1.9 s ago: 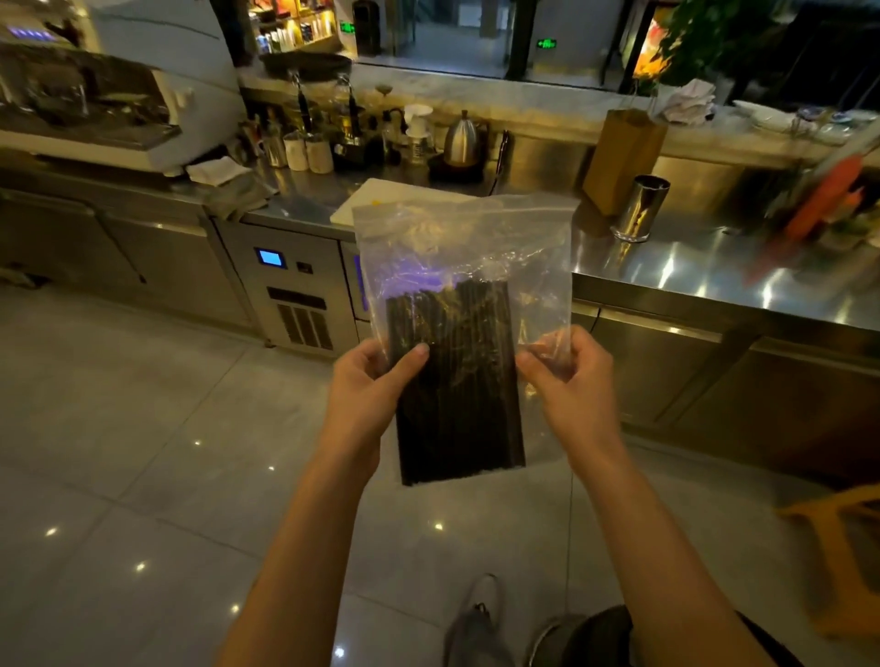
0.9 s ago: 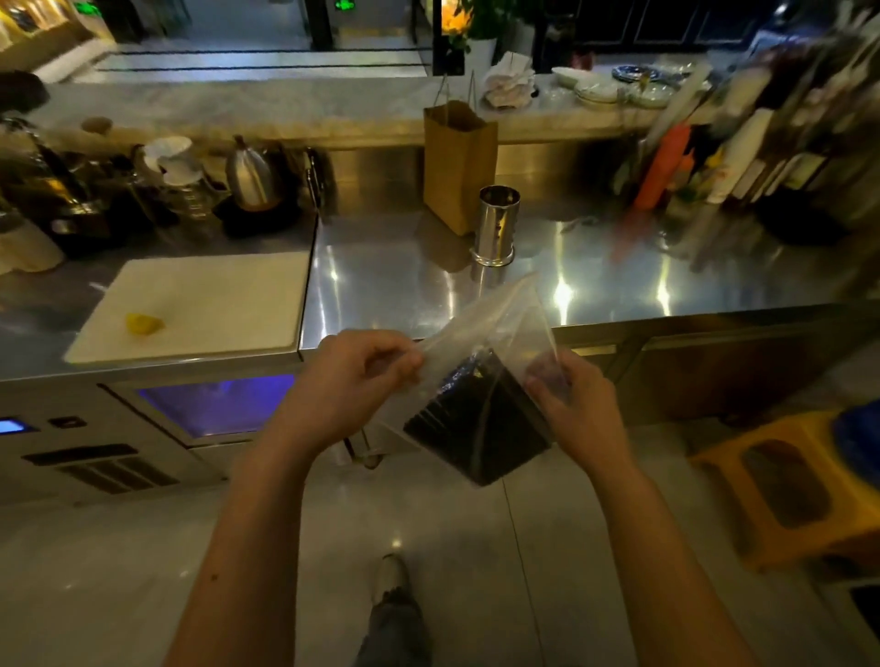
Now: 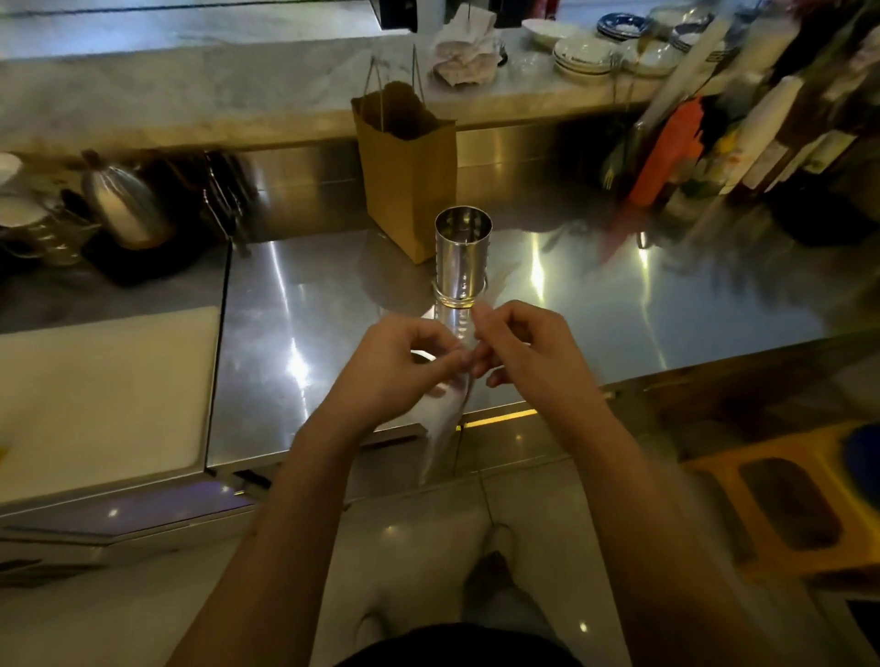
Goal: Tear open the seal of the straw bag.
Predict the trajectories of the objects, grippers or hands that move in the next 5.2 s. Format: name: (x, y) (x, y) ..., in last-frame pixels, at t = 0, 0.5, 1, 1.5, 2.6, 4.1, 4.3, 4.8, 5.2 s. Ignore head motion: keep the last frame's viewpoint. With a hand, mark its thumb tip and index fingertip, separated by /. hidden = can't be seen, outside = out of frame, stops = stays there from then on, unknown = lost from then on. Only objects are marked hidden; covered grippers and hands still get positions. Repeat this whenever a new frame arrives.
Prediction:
clear plastic zip bag: (448, 392) (550, 325) (525, 280) (474, 294) (520, 254) (498, 250) (491, 257) (506, 257) (519, 254)
bundle of black straws: hidden hidden hidden hidden (512, 229) (493, 227) (490, 253) (512, 247) (517, 242)
left hand: (467, 355)/(467, 361) (560, 287)/(549, 291) (524, 245)/(517, 245) (480, 248)/(491, 220) (491, 212)/(509, 184) (463, 239)/(477, 227) (439, 241)/(456, 224) (458, 225)/(463, 238) (469, 211)/(470, 222)
right hand: (479, 306)/(475, 338) (557, 260)/(553, 274) (530, 234)/(528, 237) (493, 229)/(497, 214) (544, 203)/(528, 198) (521, 231)/(509, 193) (539, 228)/(526, 213) (542, 214)/(524, 220) (563, 207)/(550, 215)

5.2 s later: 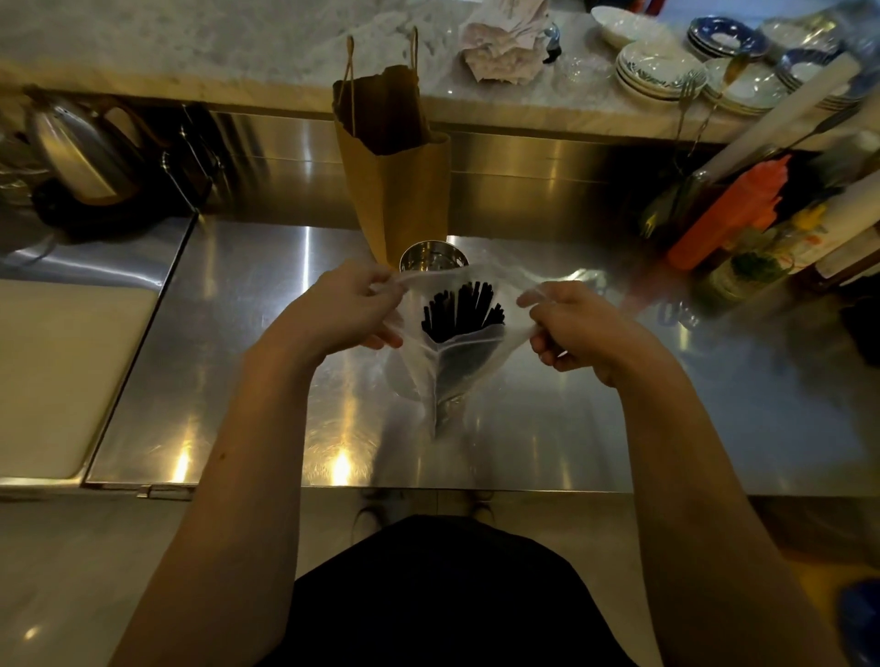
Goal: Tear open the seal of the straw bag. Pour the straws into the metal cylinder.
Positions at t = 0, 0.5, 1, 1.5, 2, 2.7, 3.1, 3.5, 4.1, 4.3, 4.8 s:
clear plastic zip bag: (461, 349) (506, 332) (528, 303) (526, 266) (563, 259) (594, 218) (553, 210) (603, 185) (630, 175) (631, 174) (603, 164)
bundle of black straws: (462, 334) (523, 332) (530, 335) (550, 321) (607, 305) (589, 289) (550, 283) (581, 262) (637, 240) (640, 235) (622, 219)
left hand: (404, 283)/(410, 291) (488, 351)/(469, 259) (517, 325)/(505, 297) (502, 280)/(512, 274) (531, 279)/(531, 275) (544, 242)/(555, 234) (507, 228)/(515, 227) (508, 221)/(528, 217) (558, 222)/(573, 216) (531, 230)/(532, 233) (380, 217)/(423, 213)
right hand: (534, 303)/(516, 306) (557, 291)/(547, 281) (582, 266)/(571, 262) (609, 324)/(609, 330) (673, 301)/(648, 299) (732, 245)/(728, 232) (699, 229)/(689, 216) (688, 230)/(685, 218) (684, 261)/(675, 222) (687, 251)/(690, 207) (661, 233)/(655, 197)

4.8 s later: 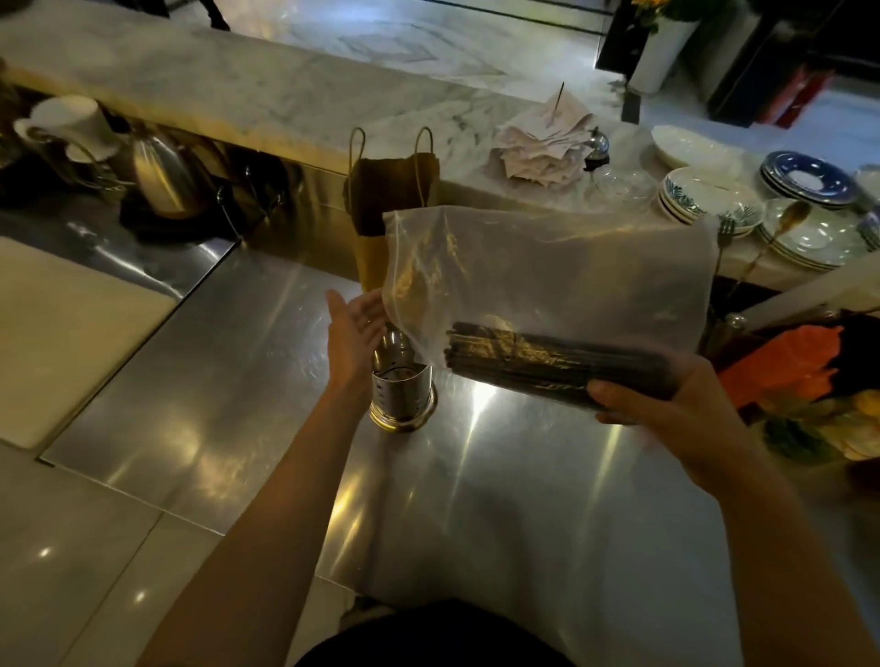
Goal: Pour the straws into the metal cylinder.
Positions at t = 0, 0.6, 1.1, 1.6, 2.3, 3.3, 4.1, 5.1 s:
clear plastic zip bag: (547, 303) (516, 295) (505, 296) (488, 291) (482, 281) (482, 273) (486, 269) (454, 249)
bundle of black straws: (557, 366) (537, 358) (525, 363) (497, 351) (492, 350) (493, 345) (492, 345) (481, 322)
left hand: (333, 294)/(386, 297) (342, 290)/(393, 294) (347, 295)/(388, 309) (340, 294)/(387, 310) (346, 289)/(380, 311) (361, 300)/(387, 317) (362, 300)/(381, 314) (404, 372)/(393, 333)
right hand: (599, 394)/(594, 353) (574, 376)/(569, 336) (564, 374)/(559, 336) (545, 357)/(547, 323) (542, 341)/(540, 314) (550, 326)/(551, 306) (548, 319)/(548, 300) (517, 279)/(515, 270)

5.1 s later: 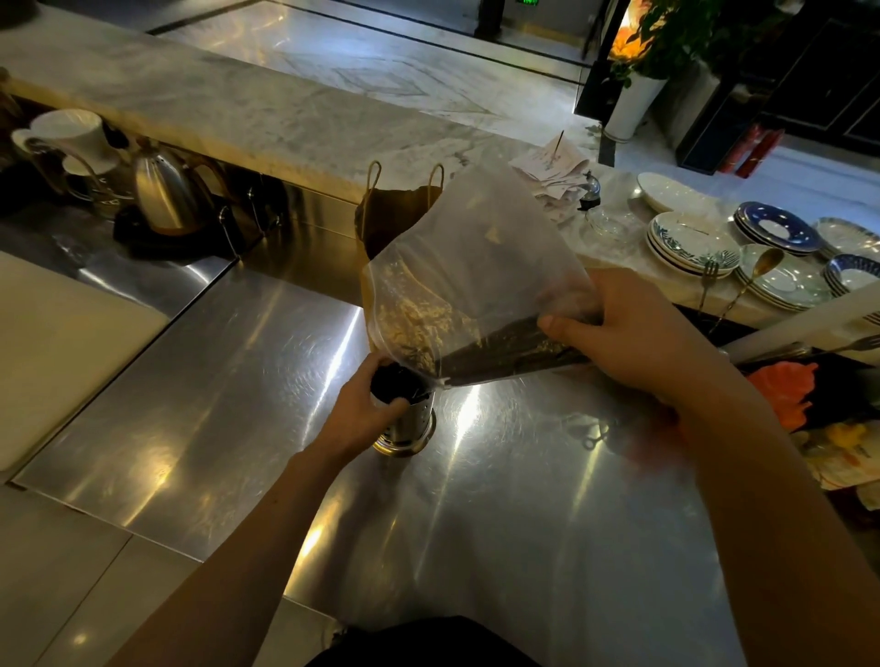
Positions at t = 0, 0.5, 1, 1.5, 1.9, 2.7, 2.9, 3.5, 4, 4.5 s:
clear plastic zip bag: (478, 282) (452, 276) (435, 276) (422, 284) (422, 286) (415, 281) (416, 282) (409, 289) (401, 279) (381, 294)
bundle of black straws: (502, 352) (488, 347) (471, 340) (455, 342) (454, 343) (442, 343) (441, 346) (426, 354) (411, 371) (400, 370)
left hand: (412, 397)/(402, 358) (428, 401)/(402, 360) (428, 404)/(405, 369) (409, 384)/(401, 369) (413, 388)/(399, 362) (408, 386)/(393, 364) (414, 391)/(396, 364) (419, 390)/(399, 358) (412, 393)/(399, 356) (422, 386)/(395, 355)
right hand: (538, 312)/(535, 303) (505, 300)/(515, 274) (494, 287)/(495, 271) (479, 285)/(479, 264) (477, 284)/(476, 264) (500, 283)/(496, 233) (495, 264)/(490, 224) (486, 266)/(481, 240) (487, 259)/(487, 228) (440, 325)/(447, 311)

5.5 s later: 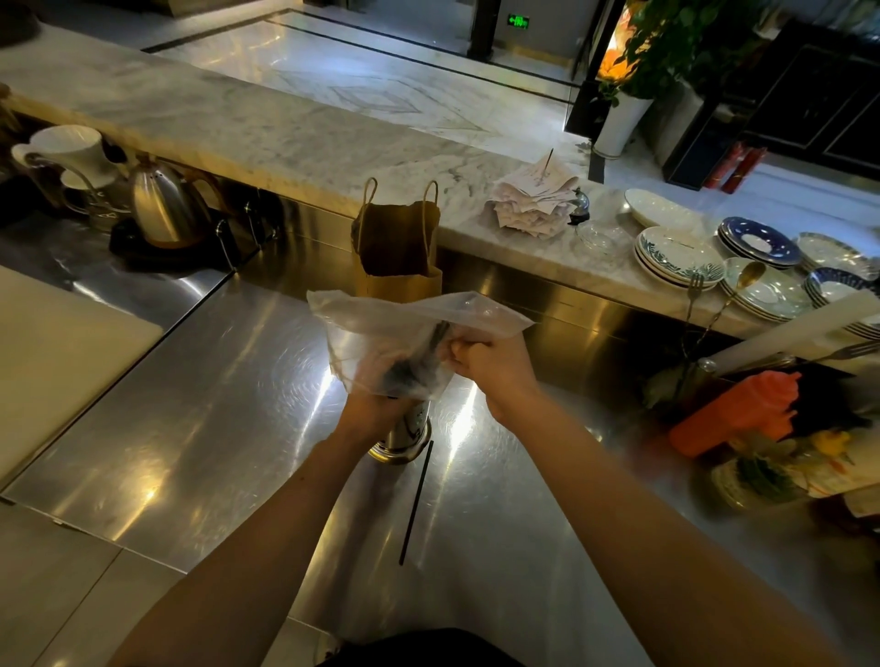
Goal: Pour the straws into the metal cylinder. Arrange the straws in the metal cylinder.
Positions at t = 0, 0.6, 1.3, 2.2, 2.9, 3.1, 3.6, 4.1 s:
clear plastic zip bag: (406, 337) (432, 294) (575, 275) (519, 460) stops
bundle of black straws: (410, 374) (407, 367) (414, 373) (410, 375) (410, 370) (405, 372) (396, 369) (392, 377)
single black straw: (415, 502) (415, 502) (415, 502) (415, 502) (414, 489) (416, 490) (456, 368) (415, 350)
left hand: (432, 389)/(418, 364) (427, 388)/(423, 367) (412, 371)/(412, 360) (408, 378)/(407, 366) (409, 383)/(407, 366) (409, 378)/(406, 358) (396, 388)/(379, 340) (390, 416)/(379, 361)
right hand: (456, 346)/(450, 326) (482, 327)/(472, 303) (576, 347)/(593, 325) (571, 495)/(563, 502) (411, 493)/(424, 504) (419, 489)/(426, 499) (454, 383)/(460, 376) (408, 362)/(414, 353)

